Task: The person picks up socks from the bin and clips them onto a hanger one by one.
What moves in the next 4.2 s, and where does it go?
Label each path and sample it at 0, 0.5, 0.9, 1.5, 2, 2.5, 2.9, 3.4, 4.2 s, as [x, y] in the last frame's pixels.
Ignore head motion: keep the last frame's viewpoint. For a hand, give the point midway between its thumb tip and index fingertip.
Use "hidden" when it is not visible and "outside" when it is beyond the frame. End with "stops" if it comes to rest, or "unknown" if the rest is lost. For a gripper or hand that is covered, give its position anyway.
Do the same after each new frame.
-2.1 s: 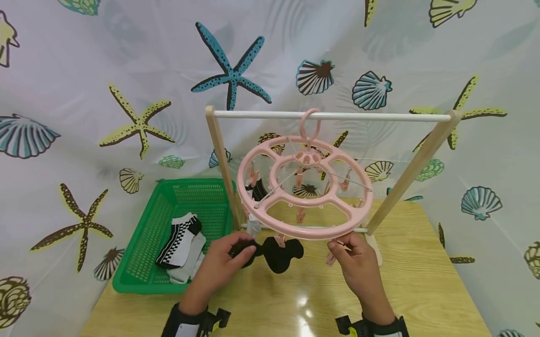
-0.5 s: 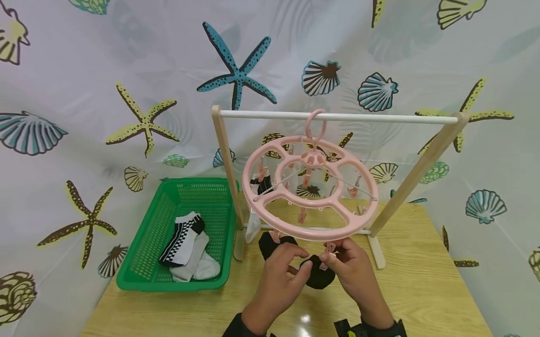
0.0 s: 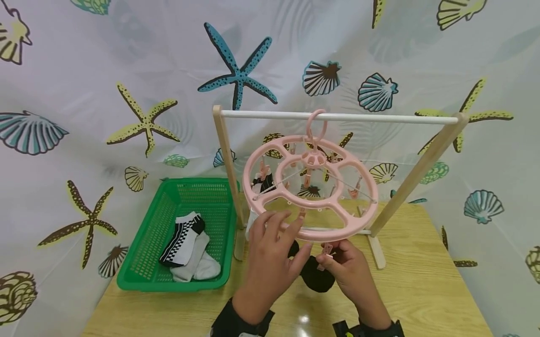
black sock: [317, 275] [285, 250] stops
black and white checkered sock: [181, 240] [181, 240] [181, 240] [181, 240] [181, 240] [181, 240] [189, 235] [191, 228] [251, 252]
left hand: [308, 230] [303, 230] [300, 228] [291, 227] [284, 221] [222, 194] [190, 212] [195, 224] [253, 247]
right hand: [320, 248] [324, 240] [371, 228] [352, 217] [344, 241] [339, 238] [337, 241] stops

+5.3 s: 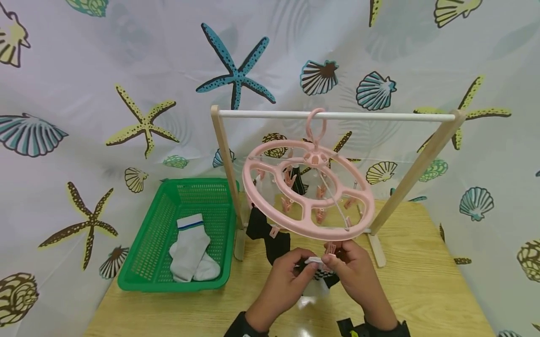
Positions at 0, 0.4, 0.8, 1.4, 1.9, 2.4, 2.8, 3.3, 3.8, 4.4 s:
black and white checkered sock: [318, 272] [312, 280] [311, 279] [295, 263] stops
white sock with blue stripe: [189, 247] [189, 247] [189, 247] [189, 247] [189, 247] [189, 247] [189, 247] [189, 247] [195, 244] [198, 240]
left hand: [317, 257] [306, 239] [304, 224] [293, 227] [285, 225] [279, 221] [277, 220] [257, 194] [197, 211] [195, 225]

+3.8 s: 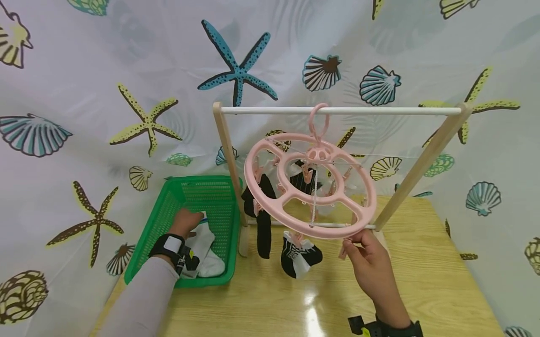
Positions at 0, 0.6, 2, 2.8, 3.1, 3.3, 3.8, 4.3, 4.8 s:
white sock with blue stripe: [199, 242] [202, 237] [306, 290] [321, 286] [327, 278] [323, 280] [317, 275] [308, 266] [308, 266]
left hand: [201, 208] [199, 222] [307, 263] [315, 254] [312, 252] [317, 233] [306, 230] [295, 228] [287, 222]
right hand: [343, 236] [342, 238] [340, 238] [335, 242] [333, 243] [332, 244] [331, 245] [380, 224] [351, 225]

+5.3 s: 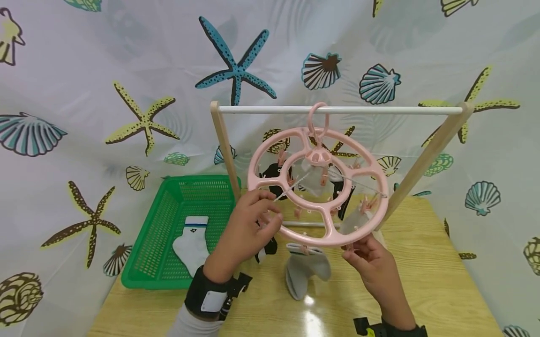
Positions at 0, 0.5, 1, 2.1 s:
white sock with blue stripe: [192, 246] [192, 246] [203, 250] [279, 285]
left hand: [280, 212] [218, 197] [198, 222] [274, 259]

